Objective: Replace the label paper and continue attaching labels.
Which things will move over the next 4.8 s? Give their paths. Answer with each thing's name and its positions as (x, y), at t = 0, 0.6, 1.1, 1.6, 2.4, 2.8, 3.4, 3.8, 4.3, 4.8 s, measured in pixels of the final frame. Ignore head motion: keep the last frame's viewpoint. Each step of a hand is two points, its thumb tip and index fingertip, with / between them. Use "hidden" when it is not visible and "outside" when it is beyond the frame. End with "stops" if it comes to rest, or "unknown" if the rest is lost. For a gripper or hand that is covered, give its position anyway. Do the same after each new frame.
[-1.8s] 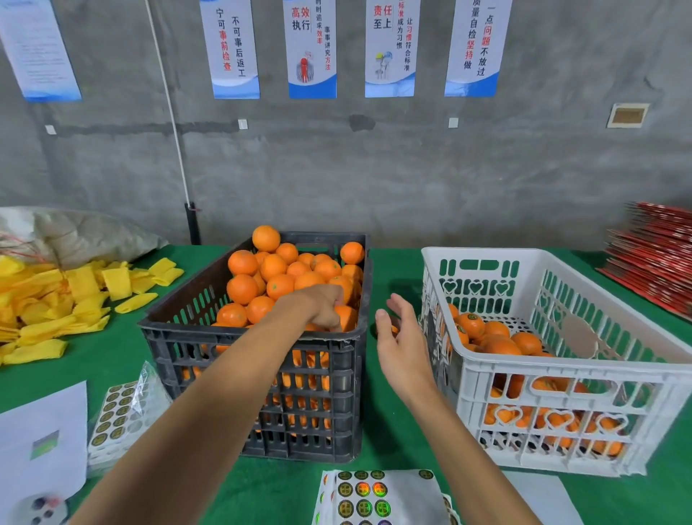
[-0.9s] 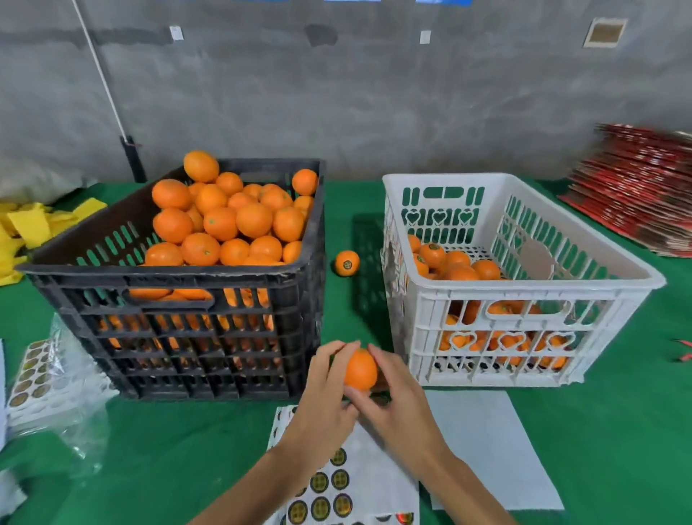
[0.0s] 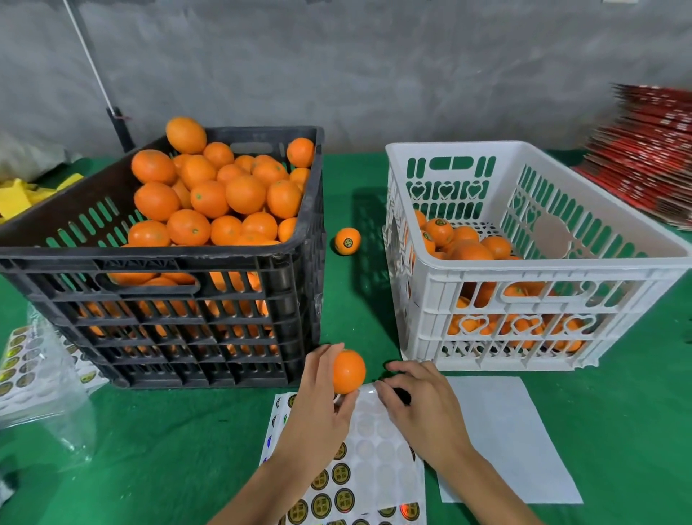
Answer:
orange: (347, 371) (361, 330) (486, 158) hidden hidden hidden hidden hidden hidden hidden
orange: hidden hidden hidden hidden hidden (290, 152) (326, 375) (305, 379) stops
left hand: (358, 389)/(343, 343) (371, 349)/(364, 301) (483, 165)/(481, 126) (241, 188)/(224, 171) (227, 278)/(219, 273) (312, 194)/(291, 114) (343, 400)/(326, 342) (326, 401)/(291, 350) stops
right hand: (380, 385)/(380, 383) (379, 337)/(376, 326) (471, 174)/(506, 148) (285, 170)/(283, 153) (254, 196)/(251, 206) (271, 161)/(294, 107) (366, 362)/(352, 348) (331, 427)/(333, 388) (334, 420)/(339, 405) (335, 421)/(334, 403)

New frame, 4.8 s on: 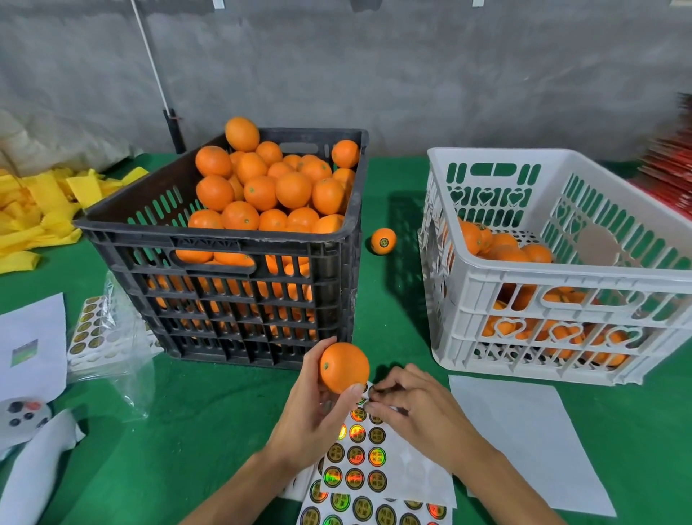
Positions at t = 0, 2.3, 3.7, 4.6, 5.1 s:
orange: hidden hidden (349, 369) (376, 362) (479, 212)
left hand: (357, 386)/(330, 339) (306, 258)/(306, 264) (365, 372)/(350, 348) (400, 378)/(377, 331) (450, 245)/(465, 169)
right hand: (366, 407)/(364, 391) (328, 195)/(321, 184) (368, 403)/(369, 374) (404, 343)/(386, 345) (456, 236)/(509, 196)

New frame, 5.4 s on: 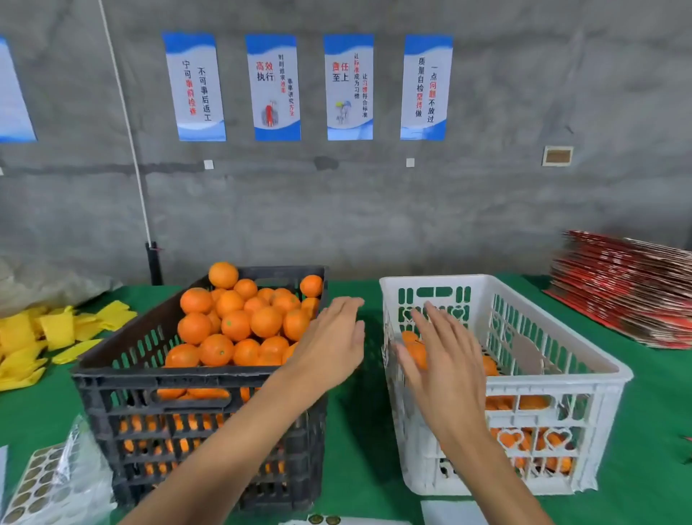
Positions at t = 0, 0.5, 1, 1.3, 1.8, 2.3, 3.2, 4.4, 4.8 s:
orange: hidden hidden hidden hidden (216, 331) (341, 439) (329, 515) (327, 512) (325, 510)
left hand: (362, 323)/(362, 295) (190, 382)/(175, 372) (180, 365)/(179, 349) (166, 368)/(165, 355) (225, 354)/(208, 311) (355, 464)/(346, 401) outside/(327, 477) stops
right hand: (398, 344)/(417, 316) (273, 337)/(275, 324) (289, 336)/(281, 334) (289, 335)/(282, 335) (285, 335)/(278, 337) (325, 463)/(342, 408) outside outside outside

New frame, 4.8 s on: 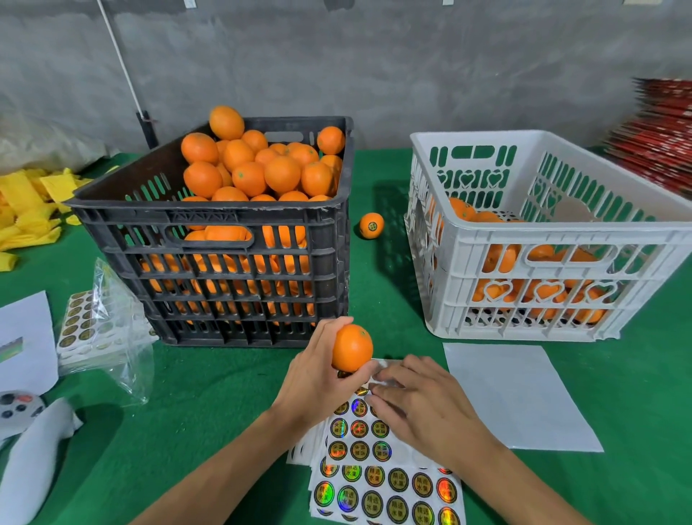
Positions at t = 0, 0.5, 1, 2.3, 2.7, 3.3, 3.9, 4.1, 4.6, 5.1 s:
orange: (351, 347) (358, 352) (402, 272) (511, 216) stops
orange: hidden hidden hidden hidden hidden (387, 285) (358, 338) (362, 333) (364, 342) (363, 341)
partly used sticker sheet: (387, 419) (387, 419) (387, 419) (387, 419) (387, 419) (387, 419) (387, 419) (392, 402) (402, 398) (401, 400)
left hand: (379, 365)/(354, 317) (383, 373)/(365, 322) (420, 293)/(411, 233) unknown
right hand: (370, 398)/(372, 391) (407, 351)/(401, 365) (398, 291)/(430, 248) (318, 177)/(313, 165) (325, 183)/(316, 174) (374, 263)/(378, 232) (367, 449)/(361, 381) (369, 425)/(367, 374) (383, 393)/(376, 383) (388, 389)/(379, 384)

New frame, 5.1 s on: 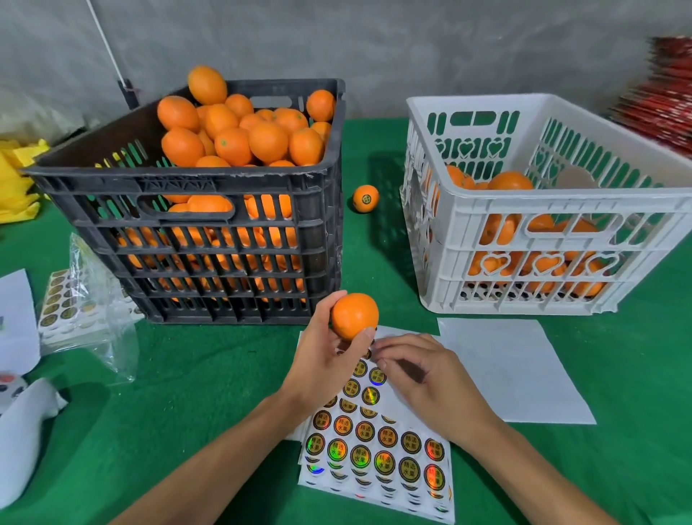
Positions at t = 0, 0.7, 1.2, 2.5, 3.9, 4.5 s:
orange: (355, 316) (349, 313) (350, 315) (354, 314) (368, 312) (367, 307)
partly used sticker sheet: (391, 377) (396, 365) (396, 365) (397, 369) (418, 391) (418, 391)
left hand: (373, 332)/(348, 293) (366, 326)/(342, 291) (367, 326)/(340, 291) (368, 325)/(346, 291) (390, 318)/(367, 289) (376, 308)/(370, 285)
right hand: (380, 364)/(371, 360) (356, 386)/(356, 350) (367, 362)/(379, 364) (373, 356)/(372, 348) (406, 317)/(388, 301) (384, 336)/(389, 285)

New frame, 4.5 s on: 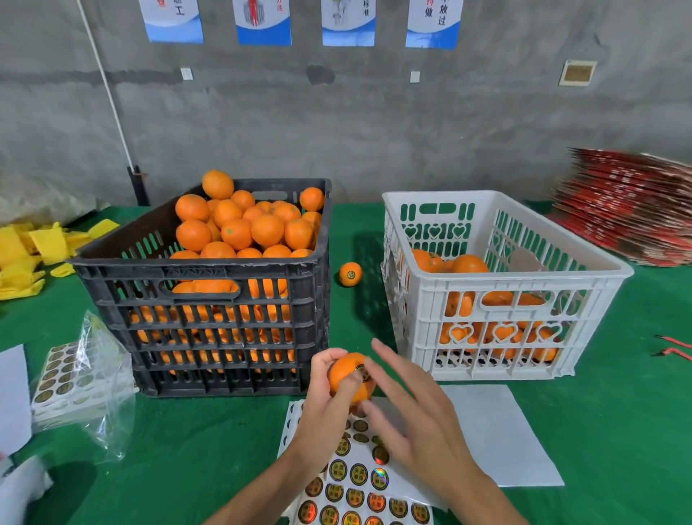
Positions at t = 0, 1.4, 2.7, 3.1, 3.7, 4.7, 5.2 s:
orange: (351, 377) (448, 267) stops
partly used sticker sheet: (398, 455) (398, 455) (381, 435) (395, 420) (388, 425) stops
round holographic sticker: hidden hidden hidden hidden hidden (371, 420) (389, 388)
left hand: (358, 376)/(353, 356) (285, 269)/(271, 245) (362, 387)/(346, 343) (378, 395)/(354, 351) (371, 389)/(347, 350) (374, 398)/(352, 353) (373, 403)/(359, 358)
right hand: (366, 402)/(368, 354) (319, 229)/(317, 210) (368, 468)/(367, 401) (370, 439)/(365, 416) (385, 441)/(378, 429) (380, 423)/(378, 425) (397, 394)/(396, 393)

